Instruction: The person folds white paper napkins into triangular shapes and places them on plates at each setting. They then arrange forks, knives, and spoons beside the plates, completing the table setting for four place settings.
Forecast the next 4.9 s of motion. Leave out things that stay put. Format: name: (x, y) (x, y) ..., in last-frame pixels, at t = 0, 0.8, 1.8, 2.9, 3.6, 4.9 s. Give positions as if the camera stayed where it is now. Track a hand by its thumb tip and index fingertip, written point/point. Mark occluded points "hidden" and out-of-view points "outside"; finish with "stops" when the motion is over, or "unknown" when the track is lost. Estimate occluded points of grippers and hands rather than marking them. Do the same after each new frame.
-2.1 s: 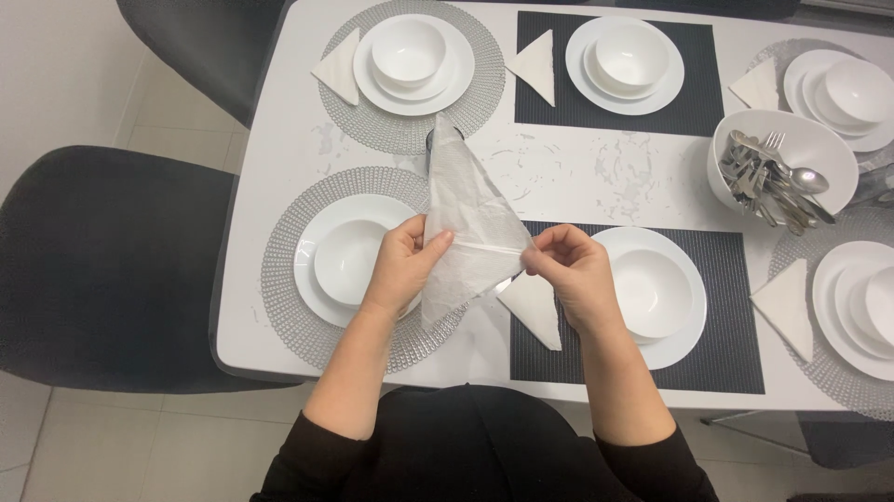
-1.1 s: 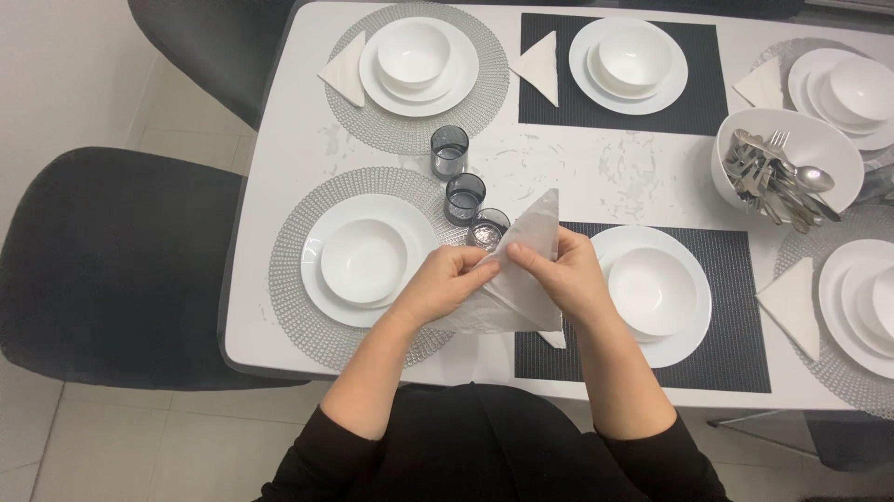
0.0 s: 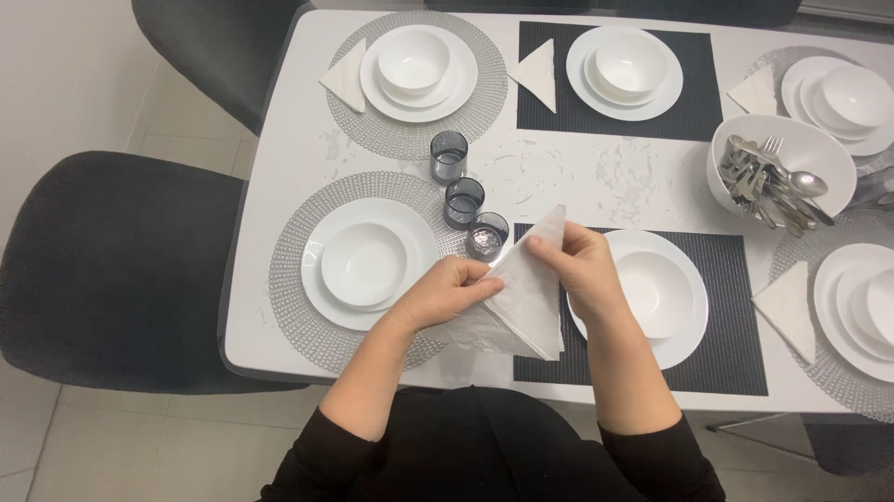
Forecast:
white paper napkin: (520, 296) (536, 286) (552, 262) (498, 283) (506, 266) (474, 275)
left hand: (494, 288)/(500, 289) (499, 277)/(503, 279) (499, 288)/(492, 242) (483, 251)/(482, 241) (478, 242)/(481, 230) (472, 294)/(461, 279)
right hand: (523, 240)/(527, 236) (559, 219)/(568, 219) (548, 242)/(556, 232) (549, 261)/(545, 244) (588, 237)/(553, 218) (527, 234)/(527, 229)

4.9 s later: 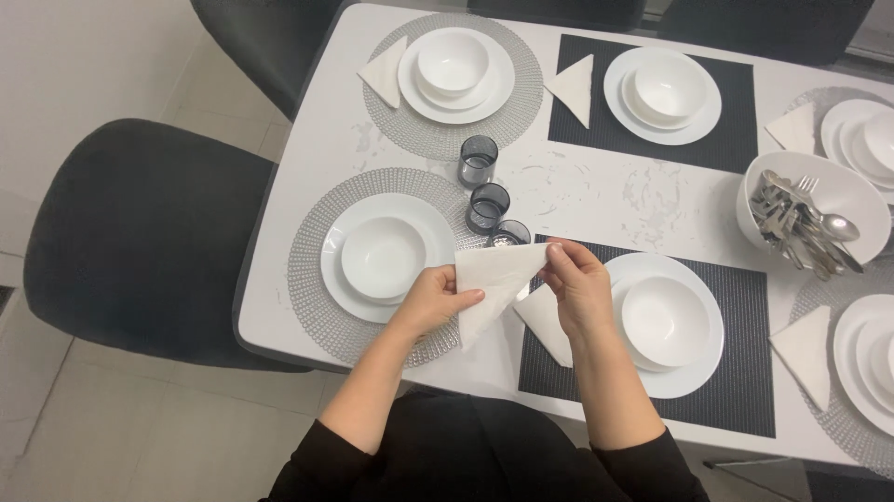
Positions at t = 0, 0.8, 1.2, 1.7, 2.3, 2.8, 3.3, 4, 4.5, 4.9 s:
white paper napkin: (492, 280) (291, 245) (294, 259) (300, 252) stops
left hand: (488, 299)/(479, 283) (292, 261)/(285, 250) (293, 268)/(275, 260) (298, 268)/(277, 272) (367, 224)/(355, 207) (484, 265)/(464, 220) (579, 262)/(549, 223) (640, 267)/(612, 233) (638, 259)/(612, 230) (646, 262)/(616, 233)
right hand: (550, 246)/(550, 240) (502, 254)/(499, 251) (494, 254)/(490, 252) (497, 254)/(494, 250) (503, 264)/(511, 251) (535, 271)/(565, 257) (666, 273)/(687, 262) (801, 219)/(790, 226) (790, 217)/(788, 232) (793, 221)/(795, 237)

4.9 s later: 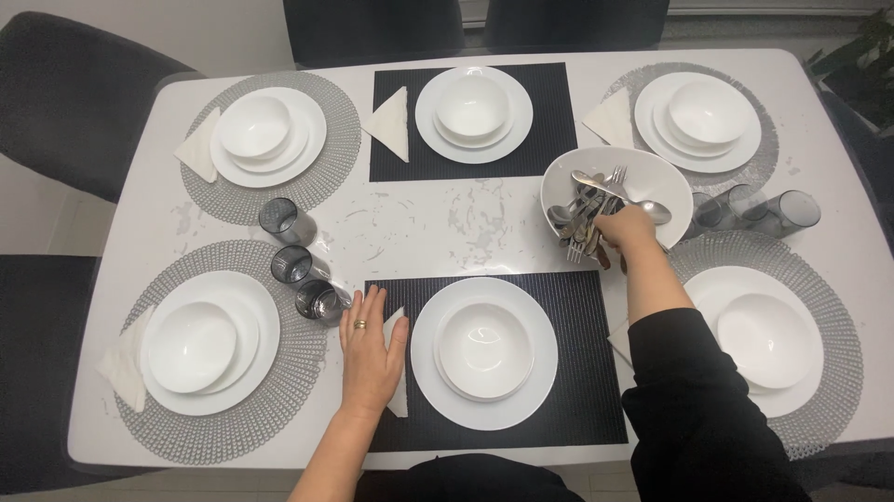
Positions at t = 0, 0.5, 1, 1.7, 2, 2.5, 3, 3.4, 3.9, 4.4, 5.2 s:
silver table knife: hidden hidden (475, 301) (281, 339) (228, 312) (215, 284) (157, 205) (170, 158) (189, 149) stops
left hand: (402, 320)/(382, 291) (411, 330)/(399, 306) (422, 327)/(428, 308) (263, 347)/(272, 341) (212, 328)/(222, 320) (222, 284)/(228, 280) (157, 202)/(161, 204) (168, 162)/(168, 161) (187, 152)/(189, 149) (190, 156)/(189, 154) (200, 155)/(185, 154)
right hand: (602, 223)/(608, 238) (601, 238)/(601, 249) (472, 312)/(472, 317) (292, 337)/(298, 333) (236, 282)/(253, 273) (206, 237)/(226, 232) (213, 223)/(225, 215) (223, 219)/(232, 215) (259, 209)/(261, 208) (271, 199)/(273, 200) (278, 199)/(280, 198)

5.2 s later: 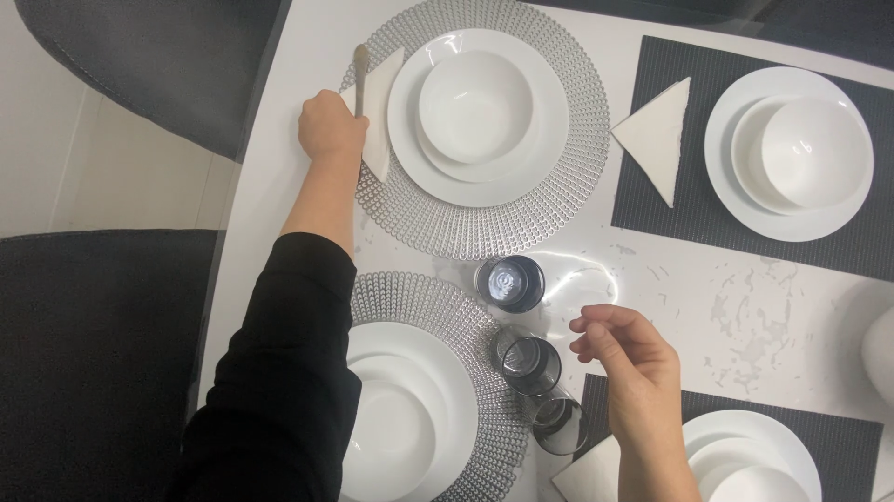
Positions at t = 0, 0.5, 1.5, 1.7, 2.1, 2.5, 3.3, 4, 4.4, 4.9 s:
left hand: (364, 123)/(343, 118) (360, 124)/(346, 119) (374, 168)/(368, 158) (411, 235)/(407, 216) (488, 403)/(484, 370) outside/(566, 475) outside outside outside outside
right hand: (592, 327)/(584, 316) (600, 331)/(591, 319) (626, 401)/(616, 383) (645, 434)/(635, 412) (684, 488)/(674, 464) outside outside outside outside outside

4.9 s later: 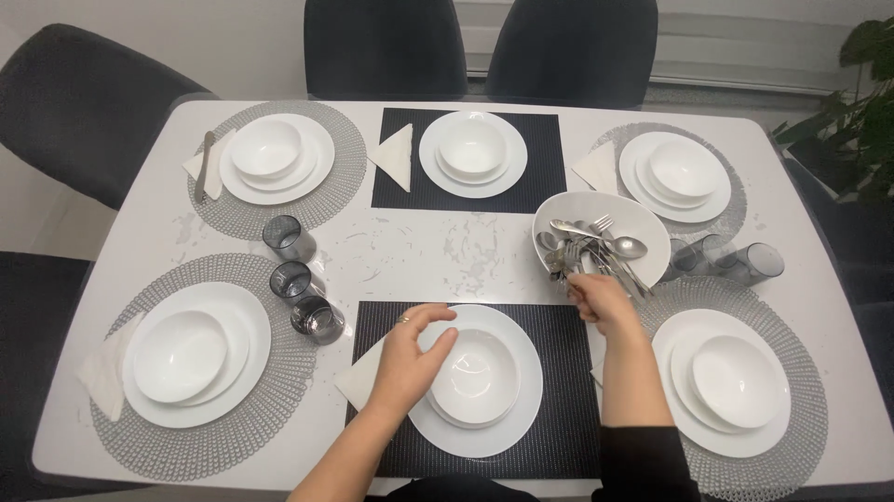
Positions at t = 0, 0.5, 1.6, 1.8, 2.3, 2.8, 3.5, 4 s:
silver fork: (576, 283) (467, 311) (390, 389) (365, 378) (225, 331) (163, 214) (210, 167) (204, 164)
left hand: (453, 333)/(454, 317) (454, 362)/(452, 350) (373, 350)/(373, 350) (362, 354)/(366, 356) (217, 323)/(228, 321) (101, 250)/(109, 247) (184, 195)/(197, 179) (191, 193)/(208, 178)
right hand: (569, 279)/(570, 292) (456, 332)/(457, 332) (393, 407)/(391, 401) (370, 391)/(370, 397) (239, 345)/(242, 353) (161, 233)/(170, 237) (219, 181)/(225, 180) (213, 176)/(221, 180)

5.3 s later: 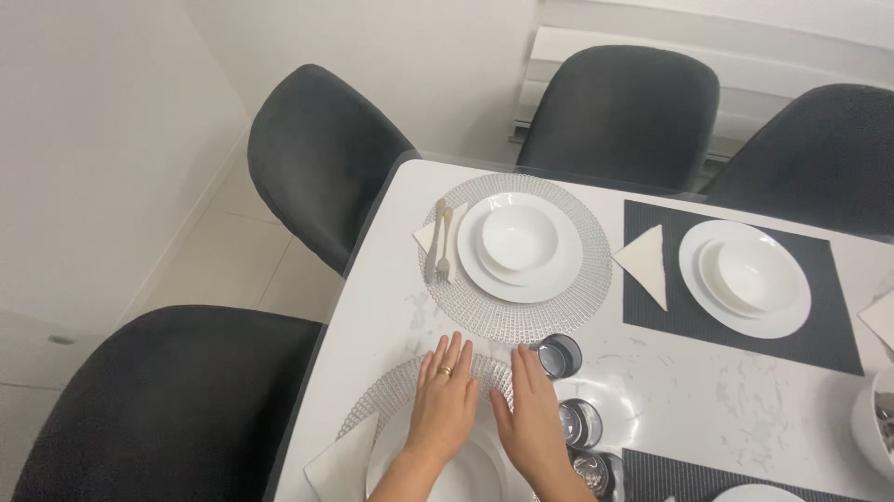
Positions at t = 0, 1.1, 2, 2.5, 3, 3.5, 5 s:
silver tablespoon: outside outside outside outside outside outside (719, 426)
left hand: (475, 379)/(470, 343) outside outside outside outside outside outside
right hand: (493, 392)/(514, 350) outside outside outside outside outside (717, 434)/(713, 441)

